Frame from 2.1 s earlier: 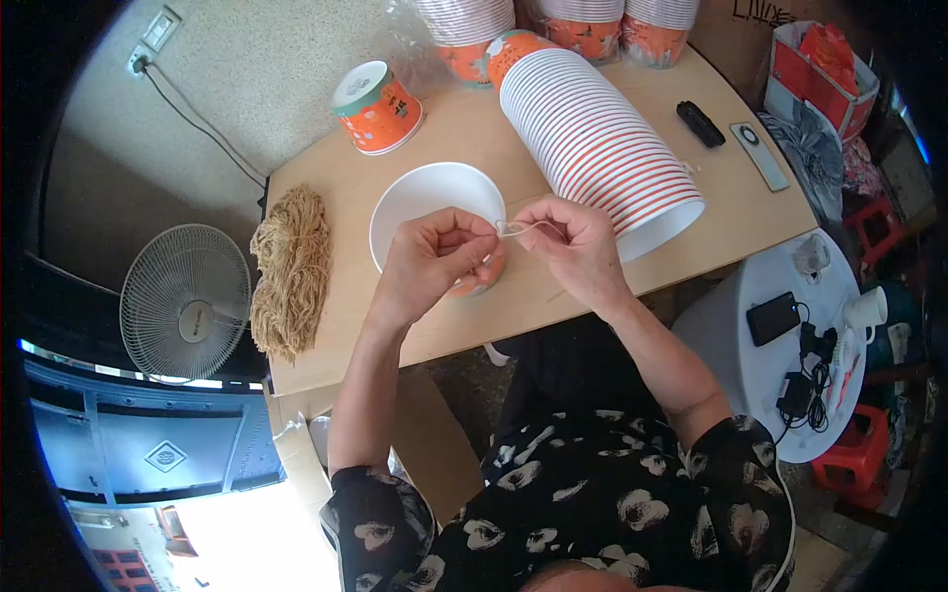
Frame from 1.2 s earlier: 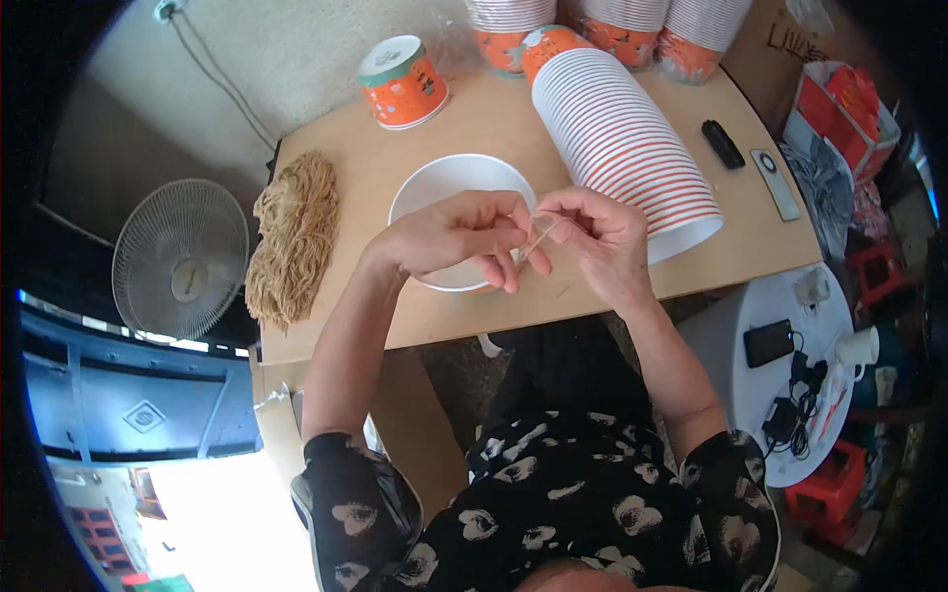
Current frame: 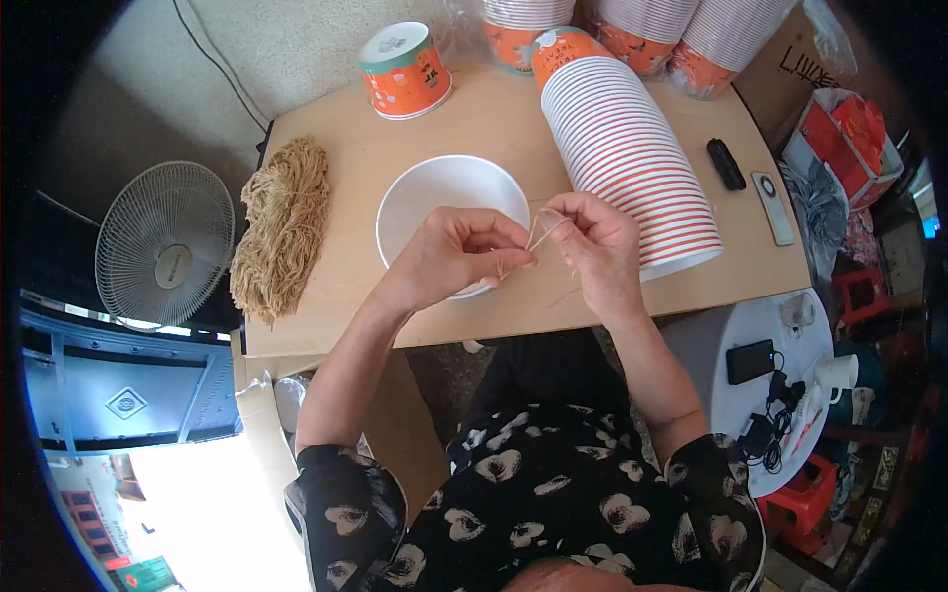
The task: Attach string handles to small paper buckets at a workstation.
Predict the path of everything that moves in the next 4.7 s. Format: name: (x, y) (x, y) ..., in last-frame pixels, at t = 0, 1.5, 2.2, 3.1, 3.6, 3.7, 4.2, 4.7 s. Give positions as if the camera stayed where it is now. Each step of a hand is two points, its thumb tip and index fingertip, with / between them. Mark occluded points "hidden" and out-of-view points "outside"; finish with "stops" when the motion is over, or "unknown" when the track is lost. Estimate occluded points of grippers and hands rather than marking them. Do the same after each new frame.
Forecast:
piece of tan twine: (536, 237) (501, 201) (505, 210) (493, 219) (492, 230) stops
left hand: (520, 263)/(529, 249) (491, 203)/(492, 201) (489, 220)/(497, 204) (482, 218)/(483, 216) (481, 228)/(484, 224) stops
right hand: (546, 216)/(542, 214) (508, 207)/(503, 213) (517, 200)/(506, 214) (499, 218)/(491, 209) (497, 230)/(494, 229) (498, 228)/(497, 229) (495, 233)/(492, 223) (504, 230)/(501, 232)

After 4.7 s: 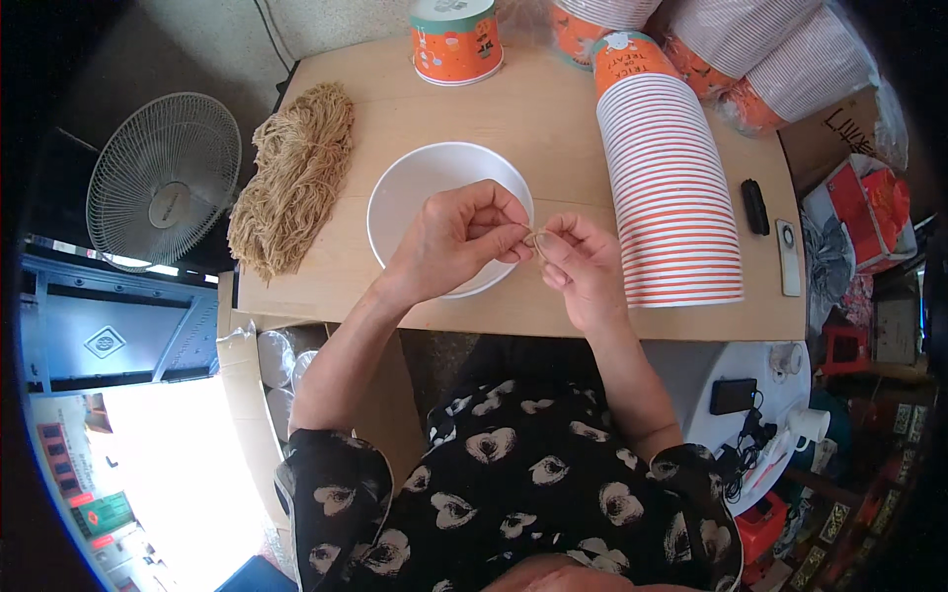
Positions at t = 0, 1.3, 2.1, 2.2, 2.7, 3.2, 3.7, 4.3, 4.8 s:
left hand: (522, 230)/(520, 226) (530, 257)/(536, 236) (524, 257)/(526, 237) (522, 260)/(523, 238) (523, 249)/(518, 238) (513, 245)/(513, 239) (510, 238)/(505, 235) (508, 235)/(504, 216) (534, 243)/(533, 228)
right hand: (545, 237)/(539, 236) (556, 216)/(550, 212) (545, 245)/(539, 230) (542, 245)/(536, 234) (547, 233)/(543, 239) (555, 227)/(545, 227) (560, 223)/(553, 228) (571, 217)/(562, 222) (564, 248)/(559, 239)

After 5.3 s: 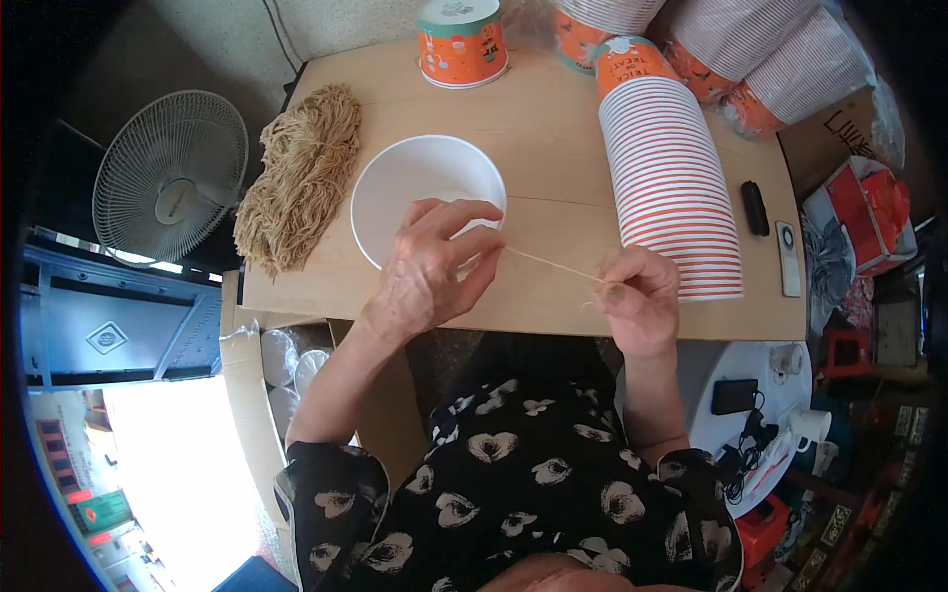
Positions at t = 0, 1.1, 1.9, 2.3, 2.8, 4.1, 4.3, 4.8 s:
orange paper bucket with white interior: (428, 209) (435, 201) (403, 208) (403, 208) (403, 208) (394, 211) (390, 211) (421, 207)
piece of tan twine: (554, 265) (480, 307) (421, 284) (415, 282) (409, 279) (414, 270) (414, 266) (417, 261)
left hand: (492, 255)/(498, 246) (409, 139)/(428, 125) (456, 343)/(455, 334) (473, 364)/(458, 316) (394, 336)/(393, 325) (411, 281)/(407, 282) (411, 277)/(404, 276) (414, 274)/(408, 271)
right hand: (595, 288)/(597, 286) (517, 370)/(518, 365) (515, 331)/(517, 329) (472, 344)/(474, 344) (451, 332)/(453, 327) (427, 270)/(422, 257) (424, 269)/(419, 256) (423, 253)/(425, 249)

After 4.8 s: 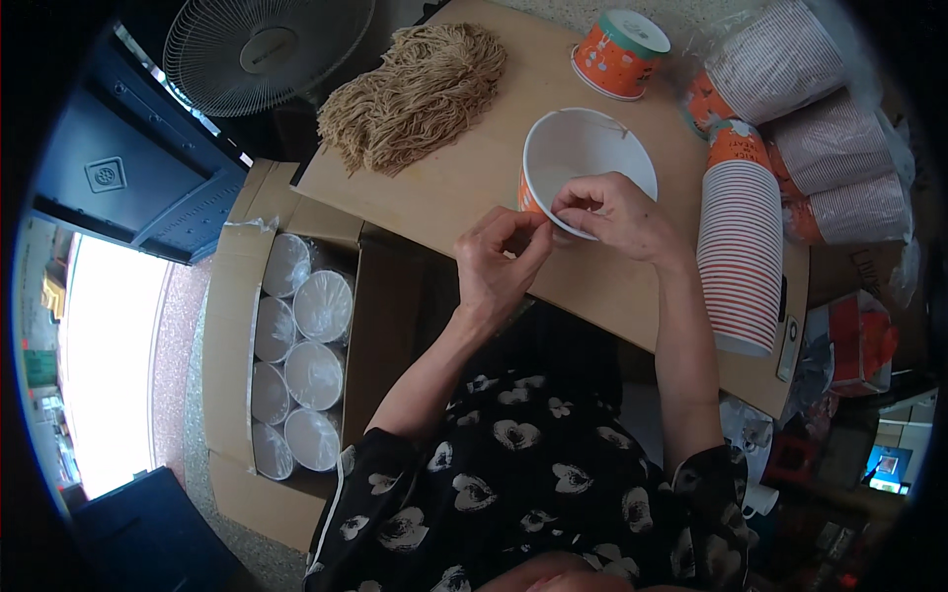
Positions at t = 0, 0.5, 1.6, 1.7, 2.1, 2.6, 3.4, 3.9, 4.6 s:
orange paper bucket with white interior: (587, 175) (608, 173) stops
piece of tan twine: (552, 219) (530, 197) (607, 177) (602, 179) (605, 185) (613, 185) (608, 178) (603, 184) (601, 182)
left hand: (545, 230)/(539, 224) (494, 181)/(495, 169) (589, 182)/(587, 181) (590, 181)/(587, 181) (591, 177)/(598, 171) (595, 182)/(601, 184) (590, 188)/(583, 205) (583, 183)/(581, 199) (582, 190)/(585, 188)
right hand: (564, 214)/(563, 212) (580, 210)/(583, 207) (634, 181)/(630, 166) (617, 192)/(620, 176) (620, 195)/(623, 193) (637, 171)/(628, 179) (647, 160)/(610, 159) (621, 182)/(614, 189) (619, 168)/(609, 178)

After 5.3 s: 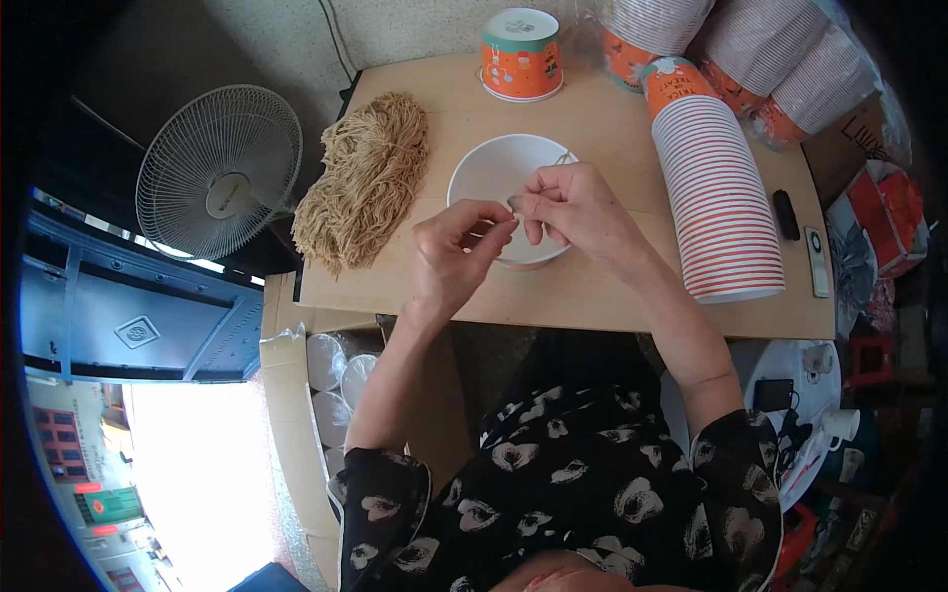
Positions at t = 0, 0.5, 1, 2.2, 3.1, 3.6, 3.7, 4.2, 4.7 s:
piece of tan twine: (517, 212) (518, 204) (517, 219) (528, 214) (538, 208) (517, 220) (520, 222) stops
left hand: (507, 224)/(503, 214) (493, 218)/(498, 209) (502, 222)/(506, 216) (525, 230)/(523, 220) (513, 221)/(518, 218) (512, 226)/(514, 220) (512, 227)/(511, 222) (514, 238)/(511, 234) (521, 238)/(517, 230)
right hand: (519, 200)/(519, 211) (544, 212)/(542, 195) (524, 235)/(526, 223) (532, 212)/(529, 211) (546, 199)/(538, 200) (527, 221)/(525, 213) (527, 224)/(525, 216) (531, 219)/(529, 216) (531, 225)/(532, 224)

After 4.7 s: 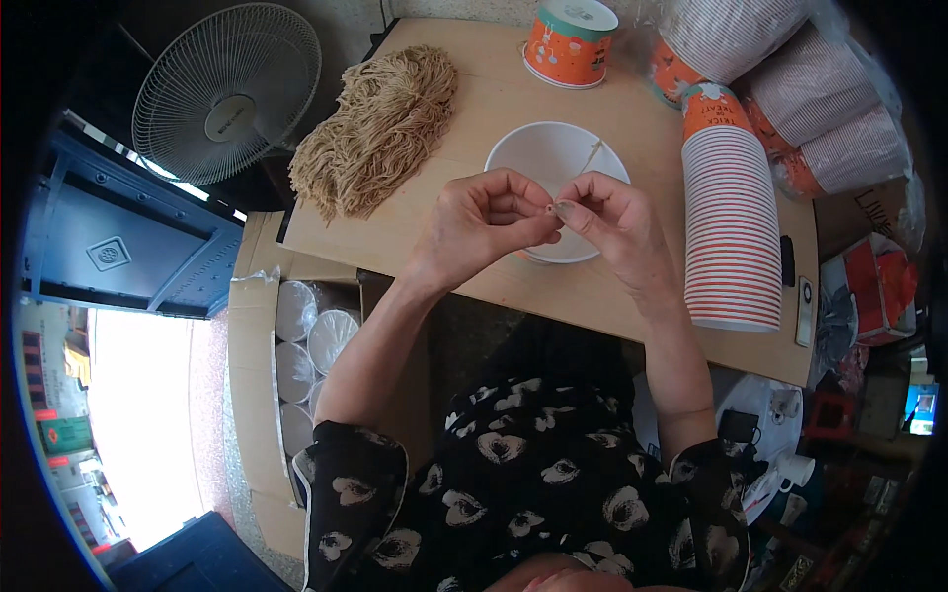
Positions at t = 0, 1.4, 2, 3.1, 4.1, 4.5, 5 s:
orange paper bucket with white interior: (557, 192) (557, 192) (557, 192) (557, 192) (575, 237) (564, 255) (585, 244)
piece of tan twine: (554, 207) (560, 210) (561, 208) (562, 207) (604, 206) (596, 210) (597, 177)
left hand: (548, 220)/(543, 211) (548, 219)/(542, 214) (533, 223)/(542, 174) (530, 230)/(541, 165) (502, 214)/(505, 178) (517, 198)/(531, 183) (447, 187)/(476, 172)
right hand: (560, 209)/(560, 208) (572, 199)/(565, 200) (567, 200)/(568, 202) (576, 198)/(579, 199) (657, 207)/(643, 217) (622, 219)/(628, 208) (626, 200)/(619, 193)

